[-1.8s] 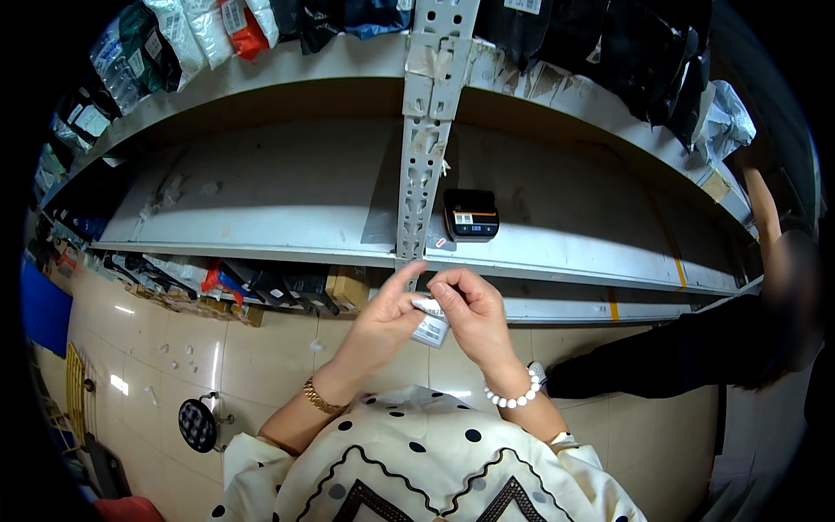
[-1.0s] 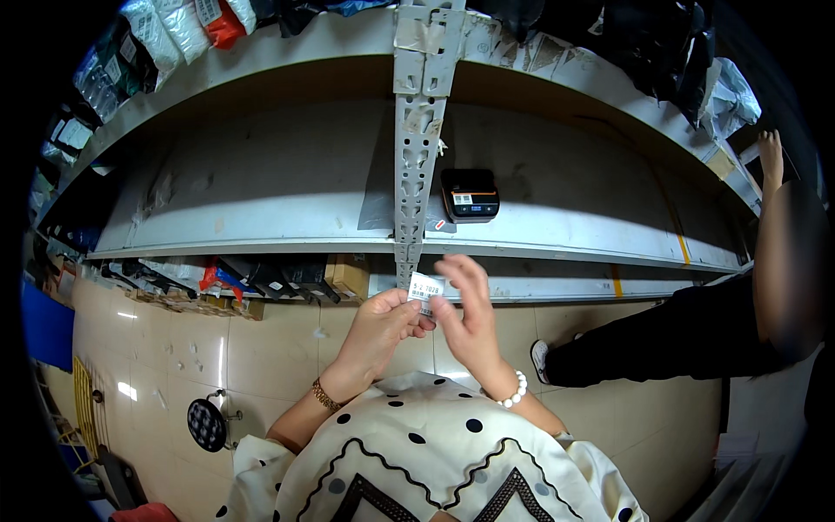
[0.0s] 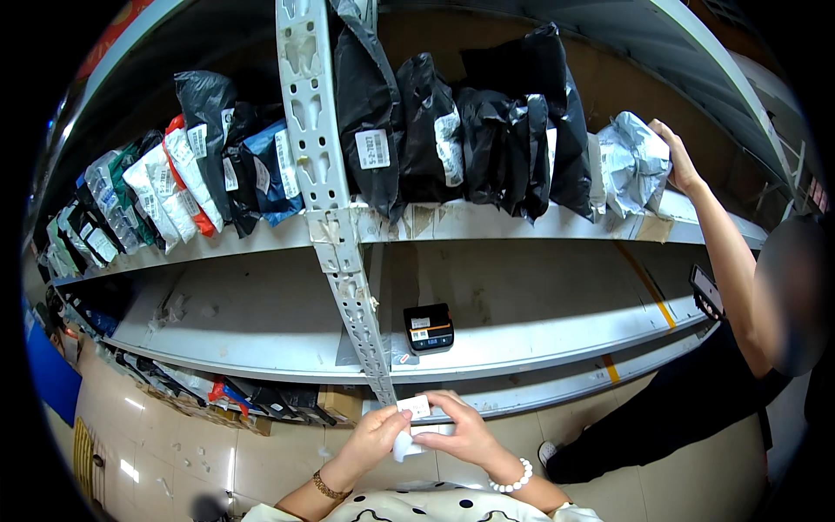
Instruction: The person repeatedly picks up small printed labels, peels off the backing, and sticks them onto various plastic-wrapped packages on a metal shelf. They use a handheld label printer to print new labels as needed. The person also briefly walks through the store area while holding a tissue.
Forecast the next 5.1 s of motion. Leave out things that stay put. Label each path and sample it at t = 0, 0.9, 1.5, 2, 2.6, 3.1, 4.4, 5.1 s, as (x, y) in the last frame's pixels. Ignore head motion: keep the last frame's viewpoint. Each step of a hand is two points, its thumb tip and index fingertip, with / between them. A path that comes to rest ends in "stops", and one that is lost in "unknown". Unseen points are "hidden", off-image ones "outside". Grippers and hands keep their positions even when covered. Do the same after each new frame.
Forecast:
long white label strip: (410, 437) (425, 331) (441, 222) (418, 215) (409, 233) (435, 278) (481, 216) (490, 236)
barcode label 5-2-7028: (414, 407) (554, 176) (407, 114) (409, 101) stops
barcode label 5-2-7029: hidden hidden hidden hidden hidden (423, 297) (478, 127) (458, 137)
left hand: (406, 413)/(413, 428) (445, 174)/(432, 172) (428, 177)/(421, 184) (353, 203)/(393, 199) (396, 287)/(376, 216) (422, 305)/(421, 299) (463, 227)/(461, 224) (484, 241)/(467, 245)
right hand: (419, 431)/(420, 402) (558, 187)/(557, 170) (413, 122)/(403, 100) (463, 92)/(461, 62) (444, 263)/(449, 259) (442, 305)/(454, 291) (496, 134)/(492, 113) (481, 64)/(484, 16)

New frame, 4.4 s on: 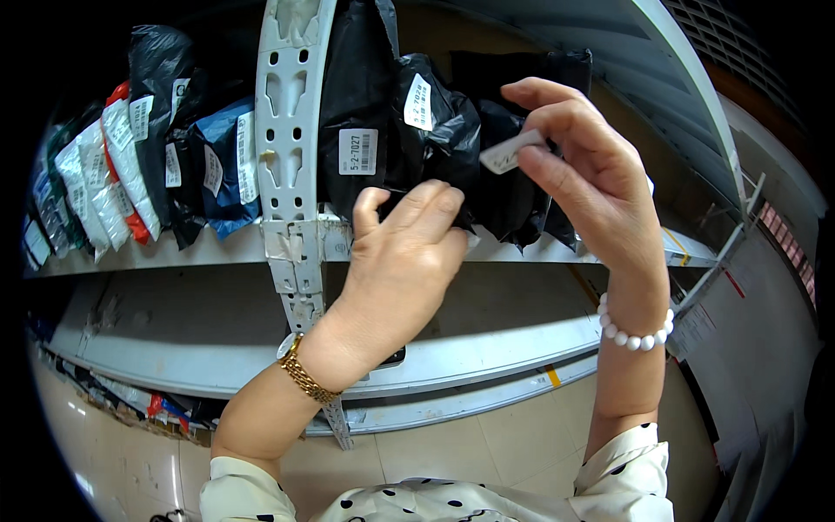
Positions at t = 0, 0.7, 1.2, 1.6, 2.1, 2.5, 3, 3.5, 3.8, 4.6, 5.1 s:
long white label strip: (470, 241) (483, 267) (500, 292) (567, 340) (507, 288) (520, 309) (522, 298) (541, 313) (523, 322) (525, 306) (539, 335)
barcode label 5-2-7029: (511, 151) (465, 152) stops
barcode label 5-2-7030: hidden (497, 271) (516, 283) (626, 211) (501, 182) (506, 176) stops
barcode label 5-2-7031: hidden hidden hidden hidden hidden hidden (530, 319) (543, 303) (597, 184) (560, 133) (560, 133)
left hand: (448, 252)/(447, 248) (478, 273)/(458, 276) (491, 290)/(476, 297) (539, 310)/(524, 310) (496, 275)/(495, 268) (508, 296)/(495, 293) (502, 309)/(523, 261) (535, 318)/(518, 324) (520, 323)/(493, 332) (508, 295)/(504, 297) (536, 327)/(528, 324)
right hand: (523, 161)/(523, 137) (515, 75)/(551, 27) (511, 293)/(502, 278) (626, 211)/(624, 200) (496, 175)/(504, 168) (604, 225)/(620, 181) (533, 317)/(528, 314) (556, 307)/(554, 301) (606, 185)/(606, 178) (539, 324)/(541, 312) (553, 325)/(555, 314)

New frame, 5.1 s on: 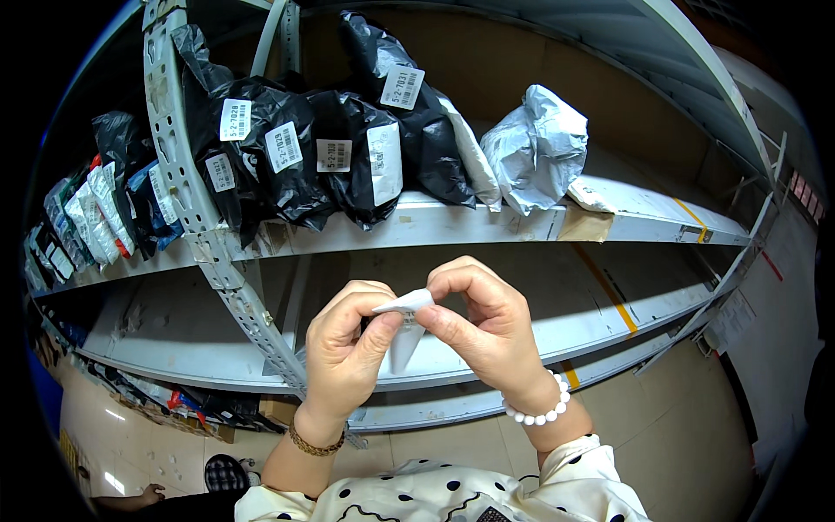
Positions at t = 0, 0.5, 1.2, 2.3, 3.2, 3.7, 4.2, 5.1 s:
long white label strip: (407, 326) (441, 316) (435, 365) (357, 457) hidden hidden hidden hidden
short white label strip: hidden hidden hidden (335, 328) (335, 328) (339, 333) (342, 336) (408, 335)
barcode label 5-2-7032: (410, 311) (442, 302) (466, 131) hidden hidden hidden hidden hidden
left hand: (401, 316)/(398, 313) (437, 319)/(423, 330) (436, 350)/(417, 364) (353, 449)/(355, 450) (361, 363)/(312, 353) (384, 352)/(329, 339) (378, 351)/(329, 338) (392, 344)/(390, 344)
right hand: (422, 314)/(431, 301) (455, 308)/(453, 303) (456, 133)/(470, 125) (416, 366)/(417, 335) (419, 365)/(414, 359) (336, 338)/(337, 334) (333, 329)/(340, 326) (407, 320)/(402, 315)

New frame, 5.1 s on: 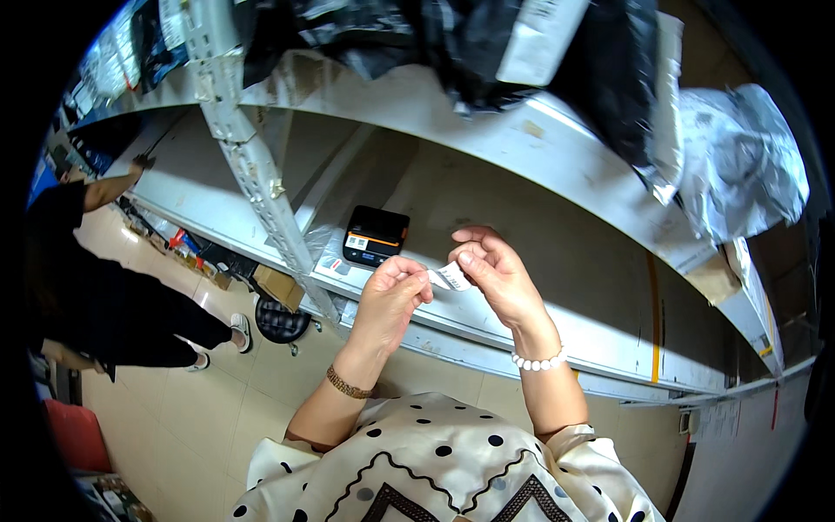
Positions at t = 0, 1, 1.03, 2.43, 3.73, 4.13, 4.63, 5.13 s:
short white label strip: (449, 277) (520, 325) (522, 327) (550, 398) (624, 372) (635, 403) (634, 409) (691, 325)
barcode label 5-2-7034: hidden hidden hidden hidden (613, 373) (631, 395) (768, 185) (771, 172)
small white plastic package: (747, 258) (747, 258) (747, 258) (747, 258) (747, 258) (747, 258) (741, 222) (737, 195)
left hand: (425, 277)/(422, 275) (513, 328)/(520, 326) (515, 330)/(521, 328) (541, 381)/(551, 378) (603, 384)/(611, 367) (615, 401)/(598, 399) (658, 382)/(621, 388) (716, 295)/(691, 299)
right hand: (457, 258)/(453, 246) (528, 331)/(529, 321) (531, 332)/(530, 323) (737, 177)/(760, 183) (623, 382)/(635, 373) (655, 405)/(667, 398) (734, 244)/(774, 205) (723, 220)/(768, 173)

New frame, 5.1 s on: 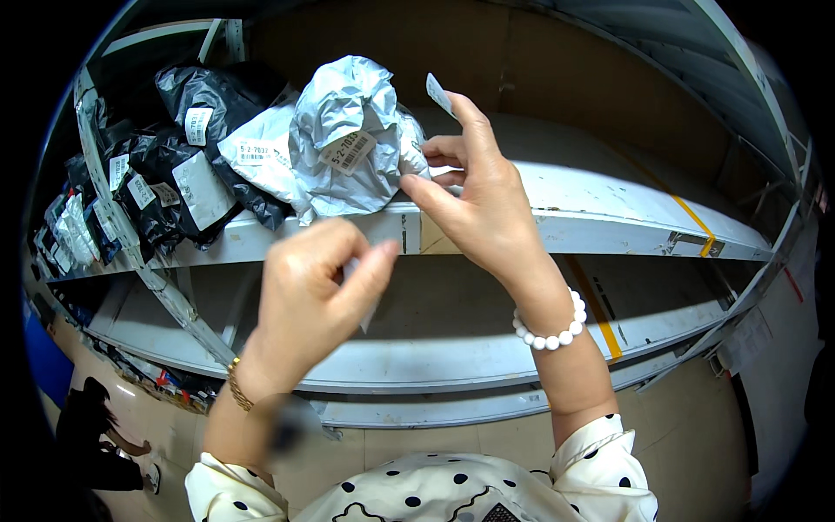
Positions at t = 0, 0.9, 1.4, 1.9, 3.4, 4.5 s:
black portable label printer: (282, 335) (282, 335) (282, 335) (282, 335) (266, 333) (307, 417)
short white label strip: (360, 290) (376, 175) (377, 178) (252, 324) hidden hidden
barcode label 5-2-7034: (440, 94) (417, 153) (415, 162) hidden hidden hidden
small white plastic package: (414, 150) (417, 151) (418, 149) (441, 183) hidden hidden
left hand: (388, 250)/(356, 271) (389, 126)/(359, 148) (387, 126)/(365, 158) (249, 301)/(245, 328) (283, 480)/(300, 478) outside
right hand: (412, 182)/(446, 97) (408, 165)/(400, 146) (431, 156)/(434, 144) (410, 340)/(404, 326) (273, 353)/(287, 309) (324, 435)/(330, 381)

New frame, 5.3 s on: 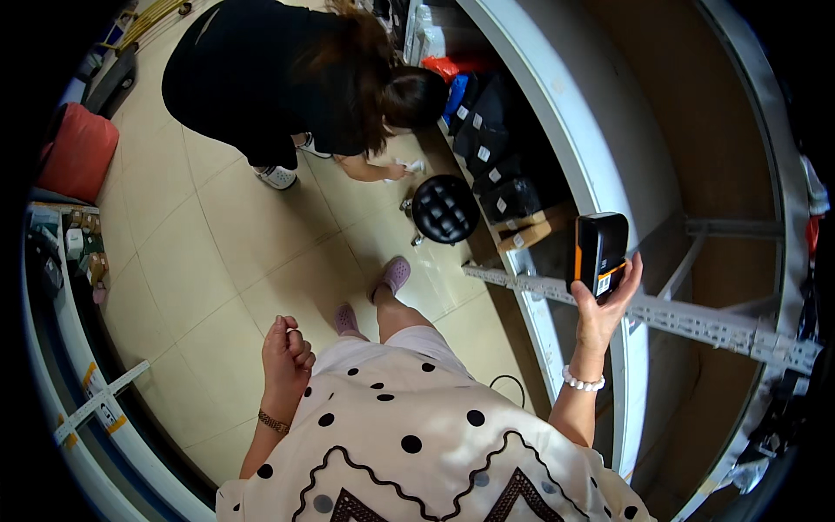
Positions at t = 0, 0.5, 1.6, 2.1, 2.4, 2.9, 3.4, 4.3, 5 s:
black portable label printer: (600, 256) (625, 174) (391, 48) (283, 34) (244, 23) outside outside hidden hidden
short white label strip: hidden hidden (242, 223) (207, 169) (192, 143) (175, 108) hidden hidden hidden
crumpled white paper wad: (408, 167) (408, 167) (408, 167) (408, 167) (408, 167) (408, 167) (408, 167) (186, 136) (199, 192)
left hand: (277, 315)/(292, 326) (307, 243)/(323, 257) (235, 200)/(240, 197) (213, 234)/(222, 218) (193, 246)/(200, 229) (169, 92)/(181, 87) (130, 78)/(146, 63) (117, 51)/(142, 39) (131, 52)/(155, 47)
right hand: (575, 284)/(635, 254) (593, 203)/(643, 192) (409, 104)/(455, 41) (306, 79)/(334, 13) (267, 84)/(298, 17) (270, 0)/outside outside unknown

